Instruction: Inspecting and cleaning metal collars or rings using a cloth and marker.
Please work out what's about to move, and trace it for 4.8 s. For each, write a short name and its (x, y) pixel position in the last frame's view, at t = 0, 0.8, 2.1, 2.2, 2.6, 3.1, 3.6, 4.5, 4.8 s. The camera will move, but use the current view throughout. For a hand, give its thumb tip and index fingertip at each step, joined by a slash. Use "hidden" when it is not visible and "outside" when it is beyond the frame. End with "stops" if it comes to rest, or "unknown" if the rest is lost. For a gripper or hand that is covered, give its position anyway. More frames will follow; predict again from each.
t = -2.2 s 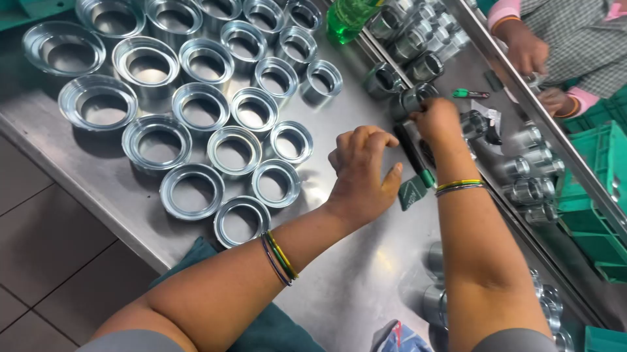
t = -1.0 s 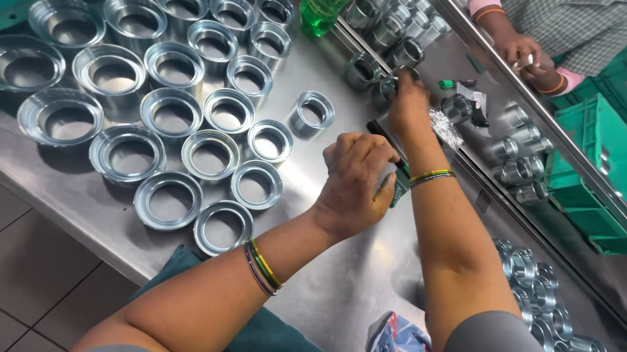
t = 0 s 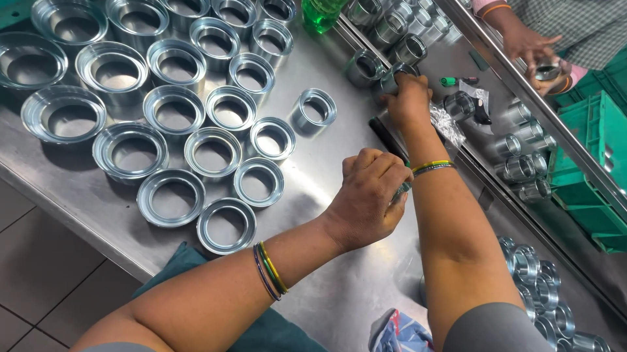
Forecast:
shiny steel collar: (313, 111) (398, 203) (441, 230) (440, 234) (432, 231) (400, 182) (398, 179) (367, 60) (379, 67)
shiny steel collar: (271, 140) (271, 140) (271, 140) (271, 140) (271, 140) (271, 140) (271, 140) (271, 140) (306, 150)
left hand: (402, 198)/(410, 179) (400, 207)/(384, 180) (397, 247)/(415, 206) (389, 244)/(416, 209) (395, 247)/(411, 207) (394, 197)/(377, 165) (381, 196)/(377, 160) (389, 164)/(374, 120) (394, 171)/(398, 138)
right hand: (383, 99)/(393, 79) (418, 161)/(399, 173) (421, 222)/(417, 197) (430, 221)/(422, 195) (436, 209)/(397, 203) (412, 206)/(385, 208) (405, 203)/(397, 196) (356, 68)/(361, 50) (308, 178)/(300, 152)

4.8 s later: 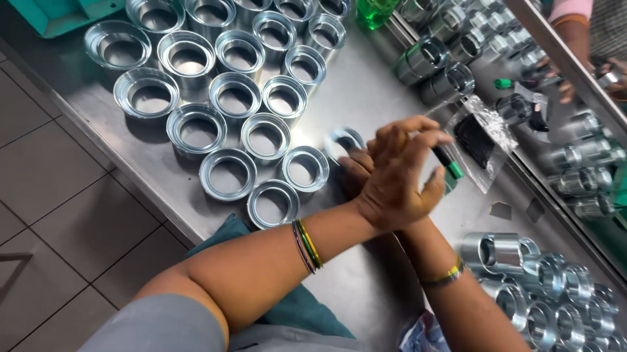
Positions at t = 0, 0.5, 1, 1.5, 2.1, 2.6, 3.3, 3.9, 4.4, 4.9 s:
shiny steel collar: (345, 146) (457, 217) (435, 228) (443, 221) (444, 218) (413, 219) (485, 219) stops
shiny steel collar: (305, 169) (305, 169) (305, 169) (305, 169) (305, 169) (305, 169) (402, 193) (451, 227) (456, 230) (447, 220)
left hand: (440, 171)/(447, 136) (443, 239)/(465, 217) (430, 247)/(458, 224) (433, 246)/(464, 218) (436, 241)/(463, 211) (424, 185)/(411, 164) (406, 223)/(402, 204) (426, 245)/(452, 216) (431, 252)/(460, 216) (444, 245)/(454, 226)
right hand: (345, 175)/(338, 148) (513, 200)/(477, 198) (489, 222)/(454, 203) (492, 217)/(450, 205) (492, 222)/(465, 202) (444, 228)/(432, 226) (438, 228)/(441, 217) (481, 224)/(447, 214) (494, 226)/(447, 211) (484, 221)/(453, 205)

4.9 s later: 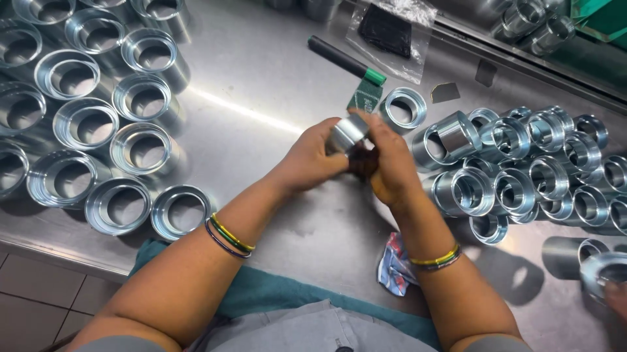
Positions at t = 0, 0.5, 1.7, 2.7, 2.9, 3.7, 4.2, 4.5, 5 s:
shiny steel collar: (348, 133) (328, 149) (406, 155) stops
shiny steel collar: (152, 55) (152, 55) (334, 113) (316, 97) (268, 58) outside stops
shiny steel collar: (162, 11) (162, 11) (162, 11) (162, 11) (162, 11) (168, 29) (350, 120) (351, 120) (346, 122)
left hand: (351, 159)/(358, 135) (323, 111)/(327, 142) (339, 140)/(336, 120) (314, 94)/(330, 98) (275, 68)/(280, 66) (286, 89)/(251, 51) (355, 161)/(367, 128) (342, 148)/(351, 108) (339, 154)/(350, 113)
right hand: (378, 117)/(352, 115) (322, 157)/(324, 151) (337, 131)/(341, 92) (330, 109)/(342, 85) (281, 79)/(286, 79) (198, 67)/(186, 46) (383, 66)/(360, 87) (372, 95)/(341, 100) (359, 110)/(351, 98)

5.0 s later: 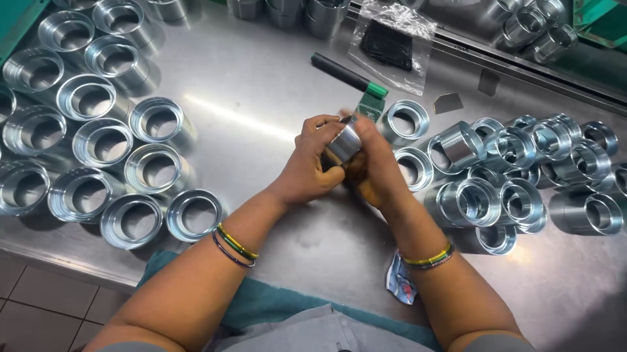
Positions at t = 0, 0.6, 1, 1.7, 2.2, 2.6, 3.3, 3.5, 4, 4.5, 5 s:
shiny steel collar: (344, 142) (344, 134) (345, 144) (339, 125) (326, 150) (328, 146) (343, 143) (346, 153) (354, 150) (337, 142) (332, 143)
blue and red patterned cloth: (401, 278) (401, 278) (401, 278) (402, 254) (332, 179) (347, 125) (343, 234) stops
left hand: (339, 171)/(348, 130) (343, 169)/(342, 121) (338, 171)/(349, 128) (344, 149)/(343, 133) (345, 166)/(346, 142) (336, 163)/(337, 133) (342, 165)/(339, 124) (334, 179)/(351, 139) (339, 176)/(354, 134) (343, 169)/(346, 145) (283, 99)/(264, 101)
right hand: (356, 127)/(348, 115) (347, 139)/(348, 110) (361, 125)/(349, 118) (415, 277)/(418, 242) (327, 114)/(324, 102) (338, 105)/(337, 101) (324, 162)/(356, 118) (369, 124)/(340, 133) (377, 125)/(342, 133) (363, 131)/(346, 120) (344, 158)/(343, 158)

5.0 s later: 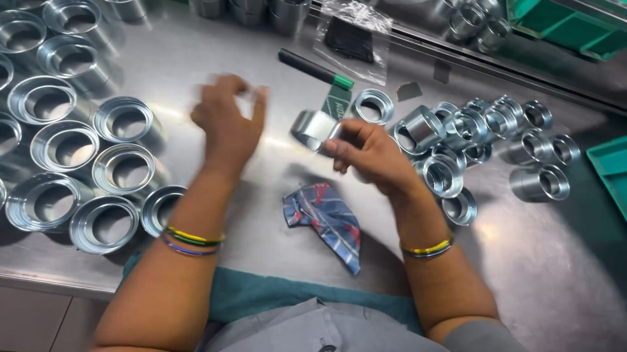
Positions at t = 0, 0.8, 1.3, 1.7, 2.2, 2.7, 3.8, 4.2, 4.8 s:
shiny steel collar: (315, 130) (404, 104) stops
shiny steel collar: (124, 122) (270, 121) (344, 129) (344, 136) (339, 135) (315, 149) (421, 198) stops
shiny steel collar: (124, 169) (124, 169) (124, 169) (124, 169) (124, 169) (124, 169) (278, 111) (336, 126) (341, 131)
left hand: (266, 92)/(248, 96) (292, 140)/(278, 130) (337, 158)/(339, 124) (335, 160)/(341, 121) (331, 162)/(339, 120) (299, 108)/(312, 131) (293, 134)/(284, 118) (328, 149)/(323, 117) (330, 155)/(341, 116)
right hand: (329, 145)/(328, 146) (318, 149)/(321, 131) (367, 116)/(341, 125) (361, 125)/(341, 122) (357, 121)/(334, 117) (348, 128)/(337, 146) (308, 139)/(307, 127) (348, 118)/(324, 118) (357, 120)/(341, 107)

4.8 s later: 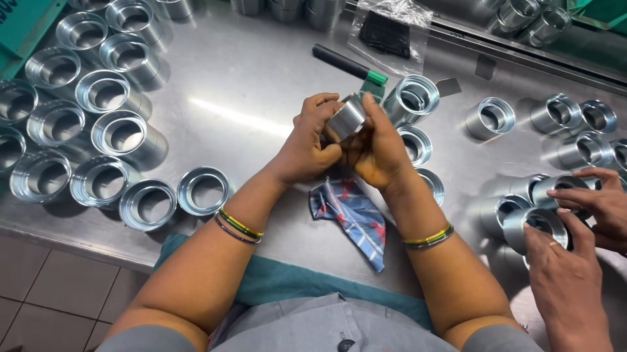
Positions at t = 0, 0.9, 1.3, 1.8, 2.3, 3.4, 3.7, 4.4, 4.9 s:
shiny steel collar: (346, 119) (342, 119) (340, 121) (317, 138) (328, 124) (319, 133) (324, 144) (320, 151) (320, 151)
black marker with green cap: (350, 65) (350, 65) (350, 65) (350, 65) (350, 65) (353, 58) (352, 50) (373, 97) (362, 95)
left hand: (337, 146)/(349, 106) (335, 149)/(347, 105) (345, 144)/(345, 117) (304, 89)/(311, 123) (305, 96)/(330, 115) (318, 108)/(314, 110) (314, 124)/(307, 128) (344, 134)/(342, 97) (345, 125)/(340, 98)
right hand: (364, 110)/(350, 97) (361, 104)/(339, 110) (324, 129)/(335, 92) (341, 123)/(334, 132) (354, 119)/(346, 125) (354, 63)/(351, 55) (364, 63)/(357, 54) (354, 111)/(368, 84) (339, 98)/(343, 100)

